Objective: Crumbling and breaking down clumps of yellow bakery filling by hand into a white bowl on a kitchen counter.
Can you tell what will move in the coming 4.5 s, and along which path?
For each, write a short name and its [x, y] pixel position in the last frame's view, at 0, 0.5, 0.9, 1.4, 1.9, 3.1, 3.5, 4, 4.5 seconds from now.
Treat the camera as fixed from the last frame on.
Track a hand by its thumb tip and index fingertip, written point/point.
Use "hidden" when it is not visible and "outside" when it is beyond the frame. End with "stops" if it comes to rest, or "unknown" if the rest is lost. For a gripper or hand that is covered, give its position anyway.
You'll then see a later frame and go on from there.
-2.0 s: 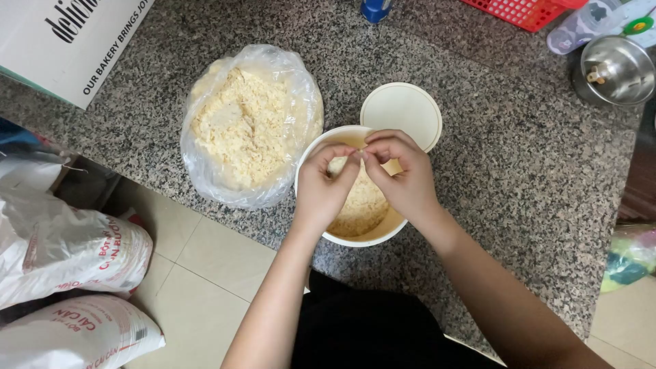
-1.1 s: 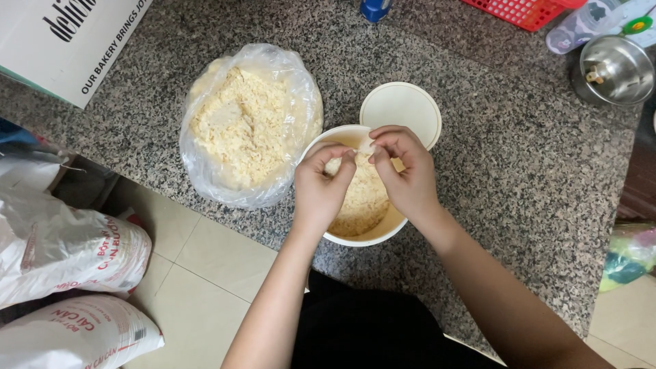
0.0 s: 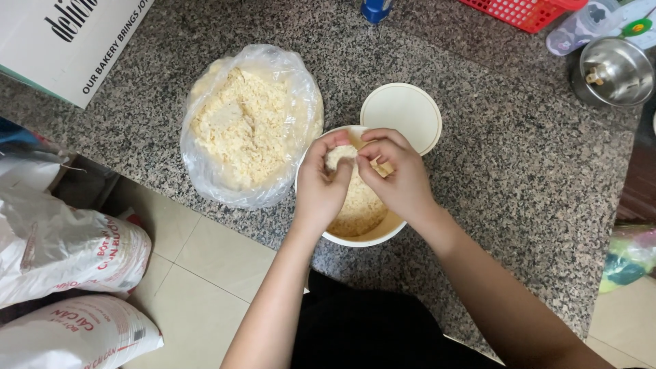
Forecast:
left hand: [346, 163]/[347, 134] [341, 160]/[345, 142] [356, 161]/[360, 156] [354, 160]/[356, 156] [354, 159]/[355, 155] [352, 158]/[350, 151] [356, 163]/[355, 158] stops
right hand: [360, 158]/[360, 154] [376, 150]/[374, 146] [375, 148]/[373, 143] [364, 155]/[363, 146] [366, 153]/[366, 148] [373, 148]/[373, 146] [361, 157]/[359, 151] [375, 143]/[372, 138] [385, 144]/[380, 141]

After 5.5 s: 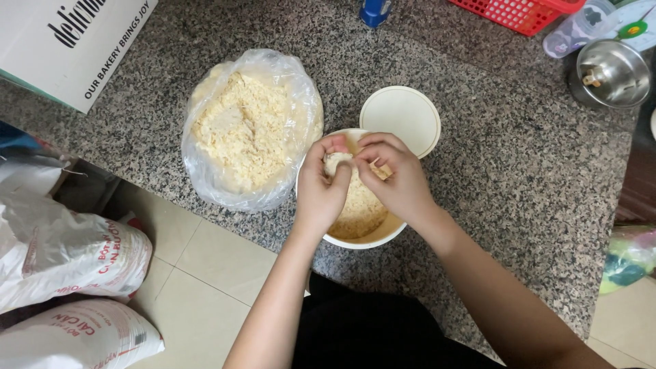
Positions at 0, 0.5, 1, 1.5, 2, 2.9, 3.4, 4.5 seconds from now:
left hand: [343, 166]/[344, 139] [339, 158]/[338, 138] [346, 156]/[343, 140] [344, 156]/[345, 140] [346, 156]/[346, 141] [342, 154]/[346, 142] [343, 154]/[339, 138] [352, 162]/[353, 156]
right hand: [360, 161]/[359, 155] [377, 148]/[372, 147] [364, 155]/[362, 148] [355, 161]/[356, 155] [354, 159]/[356, 155] [368, 155]/[364, 157] [373, 154]/[368, 156] [366, 155]/[364, 149]

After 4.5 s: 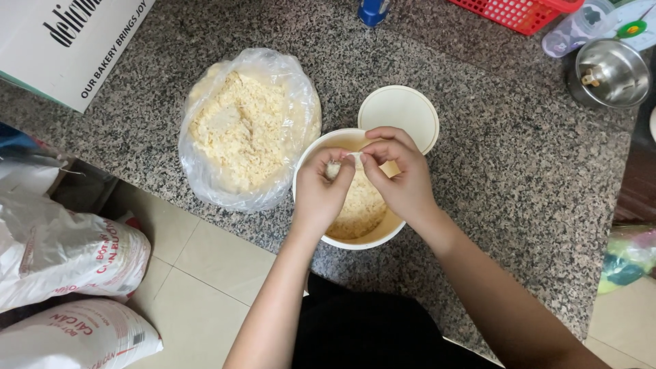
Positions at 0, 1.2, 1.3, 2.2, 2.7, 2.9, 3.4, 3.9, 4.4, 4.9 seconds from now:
left hand: [351, 163]/[353, 157] [349, 166]/[349, 164] [346, 163]/[346, 162] [356, 168]/[355, 159] [349, 166]/[352, 158] [344, 151]/[352, 148] [317, 154]/[327, 127] [342, 168]/[333, 131] [343, 163]/[338, 134] [338, 160]/[335, 136]
right hand: [365, 156]/[363, 150] [370, 152]/[366, 147] [369, 152]/[365, 148] [367, 154]/[363, 150] [388, 141]/[384, 136] [358, 156]/[357, 146] [341, 188]/[346, 176] [360, 161]/[360, 155] stops

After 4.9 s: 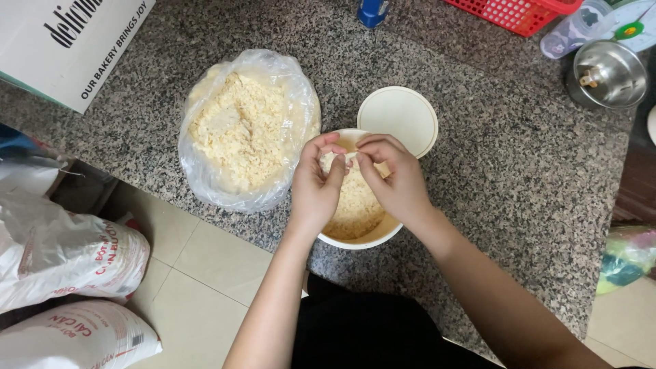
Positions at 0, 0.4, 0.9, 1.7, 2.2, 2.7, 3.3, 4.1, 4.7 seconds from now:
clump of pale yellow filling: [330, 161] [328, 161] [341, 169] [334, 165] [333, 166] [334, 167] [329, 165] [323, 163] [318, 162]
left hand: [338, 159]/[335, 135] [336, 158]/[340, 141] [362, 167]/[359, 160] [350, 162]/[351, 159] [350, 163]/[349, 161] [351, 165]/[352, 163] [344, 163]/[346, 161] [338, 160]/[338, 159] [331, 155]/[334, 154]
right hand: [360, 156]/[356, 155] [373, 147]/[368, 144] [367, 150]/[364, 145] [367, 152]/[365, 150] [363, 157]/[361, 152] [361, 157]/[360, 155] [375, 149]/[370, 147] [371, 147]/[367, 146] [360, 156]/[366, 142]

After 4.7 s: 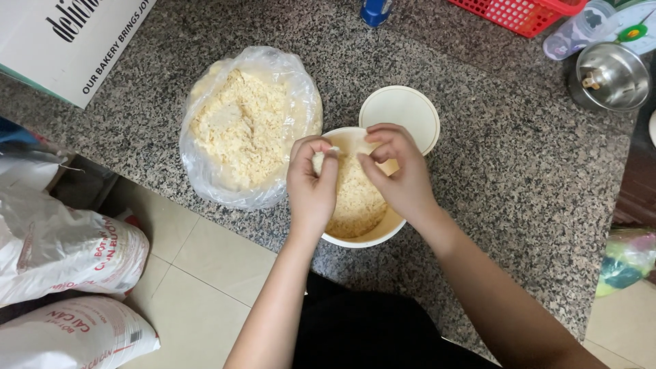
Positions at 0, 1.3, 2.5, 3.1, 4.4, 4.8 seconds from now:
clump of pale yellow filling: [320, 161] [336, 168] [330, 166] [331, 163] [338, 165] [334, 169]
left hand: [333, 153]/[336, 153] [356, 165]/[356, 161] [347, 161]/[348, 157] [345, 164]/[347, 142] [356, 163]/[357, 154] [352, 158]/[359, 155]
right hand: [362, 155]/[368, 141] [362, 158]/[362, 155] [384, 148]/[381, 148] [357, 163]/[356, 144] [361, 156]/[359, 150] [363, 155]/[362, 146]

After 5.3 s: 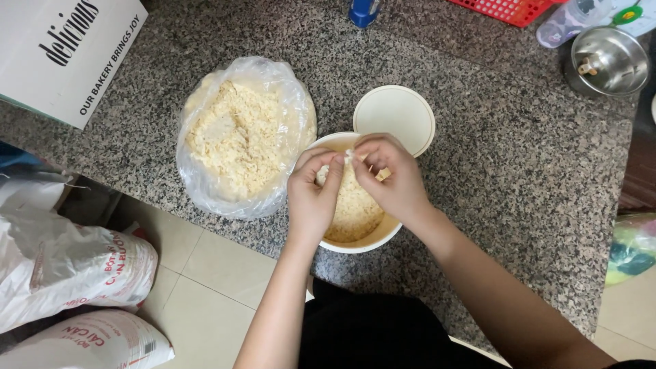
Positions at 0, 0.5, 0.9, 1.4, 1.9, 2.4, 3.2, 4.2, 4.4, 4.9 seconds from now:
left hand: [340, 159]/[347, 158] [338, 162]/[345, 160] [342, 163]/[346, 162] [342, 164]/[346, 163] [327, 174]/[332, 142] [338, 171]/[329, 137] [322, 172]/[323, 142] [334, 171]/[337, 154] stops
right hand: [357, 162]/[357, 153] [376, 150]/[374, 146] [360, 158]/[359, 153] [366, 155]/[367, 150] [362, 160]/[355, 152] [349, 164]/[344, 161] [347, 171]/[342, 156] [352, 162]/[350, 157] [358, 158]/[355, 155] [360, 159]/[359, 145]

